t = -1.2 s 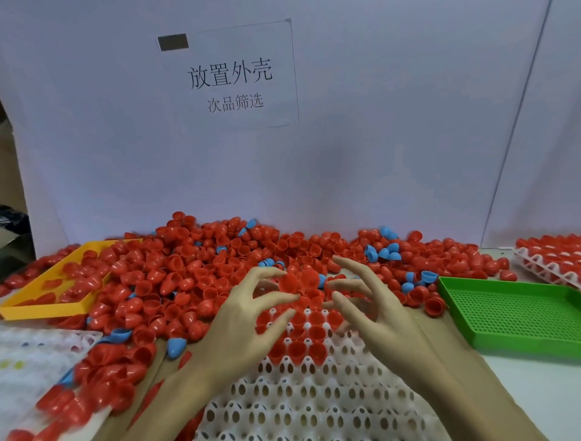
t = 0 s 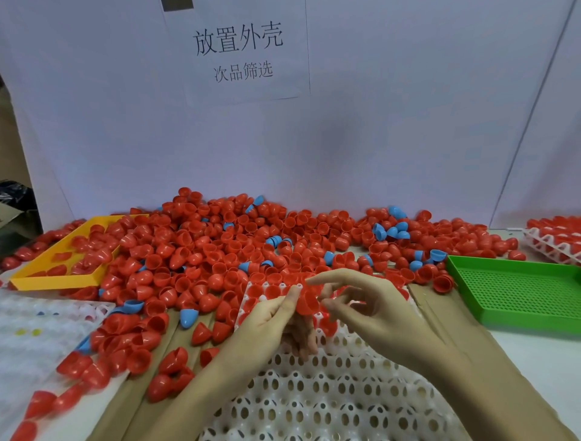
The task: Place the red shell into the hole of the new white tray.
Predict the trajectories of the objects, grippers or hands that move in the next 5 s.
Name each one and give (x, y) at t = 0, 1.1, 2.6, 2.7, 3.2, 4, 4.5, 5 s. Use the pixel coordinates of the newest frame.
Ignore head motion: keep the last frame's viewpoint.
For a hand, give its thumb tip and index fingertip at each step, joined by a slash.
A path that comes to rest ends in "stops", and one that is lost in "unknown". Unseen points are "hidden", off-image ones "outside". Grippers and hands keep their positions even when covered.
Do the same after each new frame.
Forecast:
red plastic shell: (309, 301) (350, 323) stops
red plastic shell: hidden hidden (318, 261) (324, 280) (321, 299) (337, 297) (370, 316) (371, 325)
left hand: (297, 283)/(316, 325) (308, 298)/(324, 333) (311, 268)/(313, 263) (316, 293)/(318, 286) (331, 314)/(314, 278) (339, 332)/(329, 283) (343, 347)/(338, 322) (344, 348)/(337, 329)
right hand: (326, 301)/(313, 283) (345, 313)/(339, 308) (360, 278)/(350, 270) (356, 273)/(347, 258) (337, 291)/(331, 272) (340, 299)/(337, 294) (369, 304)/(361, 300) (362, 311)/(357, 305)

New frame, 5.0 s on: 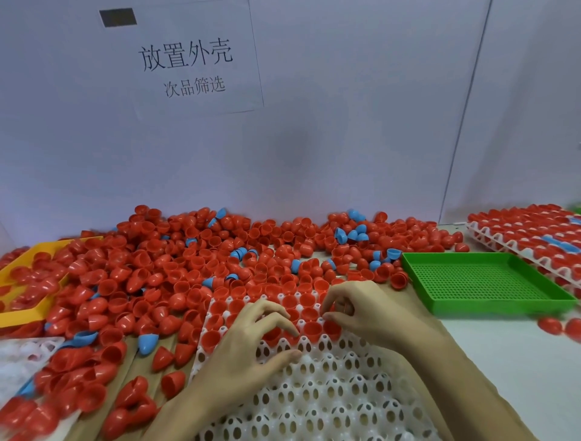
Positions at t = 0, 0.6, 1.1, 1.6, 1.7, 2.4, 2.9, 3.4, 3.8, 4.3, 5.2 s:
red plastic shell: hidden hidden hidden (277, 285) (285, 301) (270, 299) (291, 312) (280, 310) (280, 305) (287, 312) (352, 315)
left hand: (305, 354)/(299, 337) (254, 242)/(252, 242) (251, 234)/(249, 224) (281, 292)/(280, 277) (289, 308)/(289, 293) (282, 310)/(264, 278) (276, 302)/(272, 294) (277, 320)/(289, 293) (277, 303)/(281, 291) (298, 328)/(288, 295) (317, 367)/(316, 357)
right hand: (324, 315)/(320, 310) (317, 290)/(318, 301) (314, 290)/(315, 302) (312, 288)/(304, 291) (305, 286)/(297, 285) (295, 306)/(287, 286) (288, 312)/(279, 306) (290, 308)/(290, 320) (289, 294)/(288, 307) (289, 309)/(292, 305) (353, 305)/(342, 304)

